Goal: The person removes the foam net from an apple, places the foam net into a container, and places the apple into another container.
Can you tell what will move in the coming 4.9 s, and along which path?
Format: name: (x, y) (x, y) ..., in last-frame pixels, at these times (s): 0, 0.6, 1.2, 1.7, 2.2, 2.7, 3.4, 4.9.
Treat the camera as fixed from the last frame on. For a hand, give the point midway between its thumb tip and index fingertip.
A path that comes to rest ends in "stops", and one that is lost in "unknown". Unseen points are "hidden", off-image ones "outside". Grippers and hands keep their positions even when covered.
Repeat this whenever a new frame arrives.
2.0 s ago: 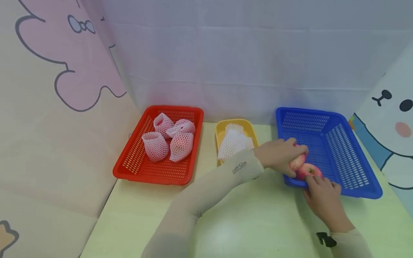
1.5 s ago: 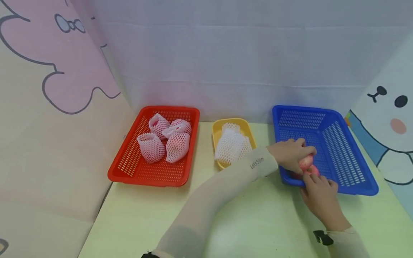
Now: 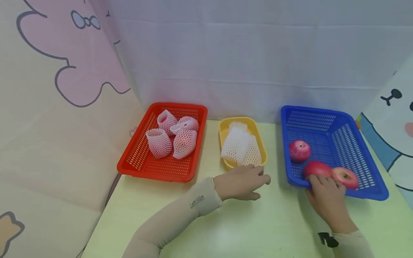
red apple: (160, 145) (160, 145) (160, 145) (163, 149) (162, 147) (186, 147) (243, 199) (238, 201)
white foam net: (159, 143) (159, 143) (159, 143) (164, 147) (164, 146) (188, 147) (245, 199) (245, 197)
left hand: (264, 191) (213, 159) (163, 137) (166, 144) (166, 145) (190, 148) (244, 202) (249, 183)

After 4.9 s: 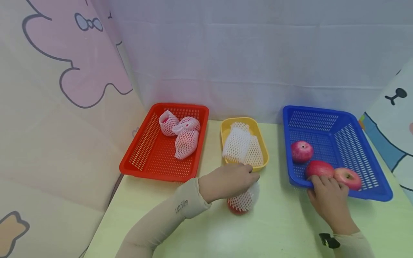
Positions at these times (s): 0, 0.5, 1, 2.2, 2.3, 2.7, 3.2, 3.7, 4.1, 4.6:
red apple: (239, 203) (239, 203) (239, 203) (239, 203) (239, 203) (239, 203) (244, 205) (250, 202) (283, 173) (315, 159)
white foam net: (245, 197) (246, 180) (244, 147) (255, 140) stops
left hand: (250, 183) (253, 170) (248, 133) (246, 136) (248, 145) (250, 193) (247, 209) (252, 206) (287, 180) (319, 165)

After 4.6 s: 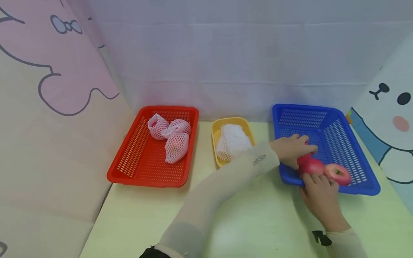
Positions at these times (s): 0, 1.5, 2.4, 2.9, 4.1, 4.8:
red apple: (304, 157) (300, 147) stops
red apple: (177, 146) (177, 146) (177, 147) (177, 147) (179, 141) (234, 186)
white foam net: (177, 148) (177, 148) (177, 149) (177, 150) (181, 143) (235, 191)
left hand: (308, 163) (254, 182) (194, 150) (182, 139) (183, 143) (238, 188)

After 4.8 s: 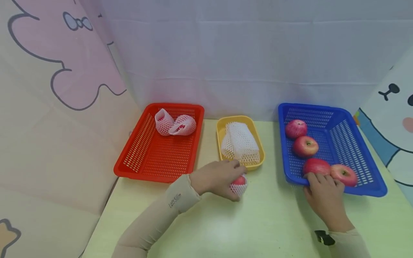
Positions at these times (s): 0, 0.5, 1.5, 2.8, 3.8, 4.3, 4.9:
red apple: (237, 184) (244, 197) (246, 199) (244, 200) (252, 204) (250, 197) (245, 197)
white foam net: (239, 188) (246, 199) (249, 201) (244, 200) (253, 204) (252, 197) (247, 194)
left hand: (242, 186) (249, 202) (256, 202) (252, 189) (256, 199) (252, 190) (250, 183)

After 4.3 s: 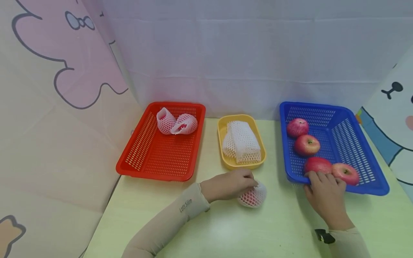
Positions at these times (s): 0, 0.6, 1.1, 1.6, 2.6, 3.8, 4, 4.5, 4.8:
red apple: (252, 196) (246, 196) (244, 194) (241, 196) (239, 197) (228, 196) stops
white foam net: (253, 195) (248, 193) (246, 191) (244, 194) (242, 192) (243, 140) (242, 138) (243, 142) (240, 138)
left hand: (253, 188) (252, 182) (251, 181) (251, 186) (246, 185) (246, 126) (243, 128) (243, 131) (241, 127)

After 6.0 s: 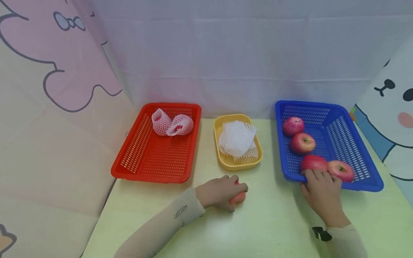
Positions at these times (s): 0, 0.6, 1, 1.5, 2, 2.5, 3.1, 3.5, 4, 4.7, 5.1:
red apple: (237, 195) (289, 161) (308, 153) (301, 156) (296, 148) stops
apple in white foam net: (181, 125) (181, 125) (181, 125) (181, 125) (181, 125) (181, 125) (181, 125) (183, 124) (184, 124) (186, 128) (215, 158)
left hand: (238, 200) (291, 167) (313, 158) (312, 158) (274, 179) (244, 191) (199, 132) (188, 122) (189, 124) (191, 131) (218, 162)

